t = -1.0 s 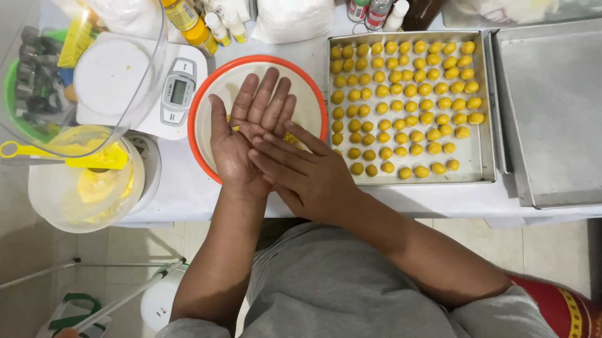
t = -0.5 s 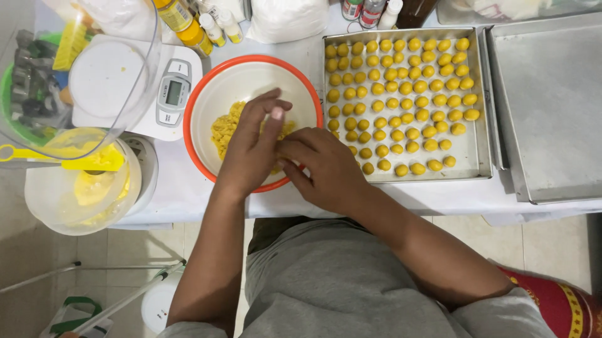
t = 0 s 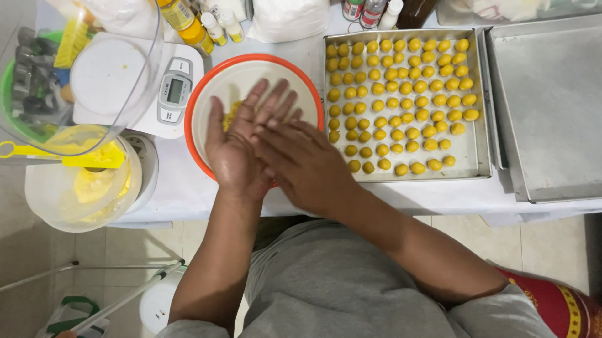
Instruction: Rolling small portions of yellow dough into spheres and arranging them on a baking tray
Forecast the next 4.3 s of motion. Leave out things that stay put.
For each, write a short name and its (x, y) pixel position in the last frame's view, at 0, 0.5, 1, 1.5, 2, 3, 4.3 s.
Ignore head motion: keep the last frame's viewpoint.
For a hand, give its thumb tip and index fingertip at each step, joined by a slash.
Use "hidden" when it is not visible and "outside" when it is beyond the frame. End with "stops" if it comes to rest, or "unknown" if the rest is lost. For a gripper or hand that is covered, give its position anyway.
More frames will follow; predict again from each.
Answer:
left hand: (212, 105)/(268, 81) (173, 110)/(239, 67) (210, 114)/(275, 68) (187, 112)/(253, 59) (174, 110)/(237, 55) (233, 112)/(285, 71) (208, 113)/(260, 65)
right hand: (263, 169)/(250, 141) (262, 214)/(243, 160) (272, 208)/(251, 148) (270, 176)/(258, 127) (271, 195)/(250, 159) (268, 208)/(241, 165) (278, 172)/(259, 140)

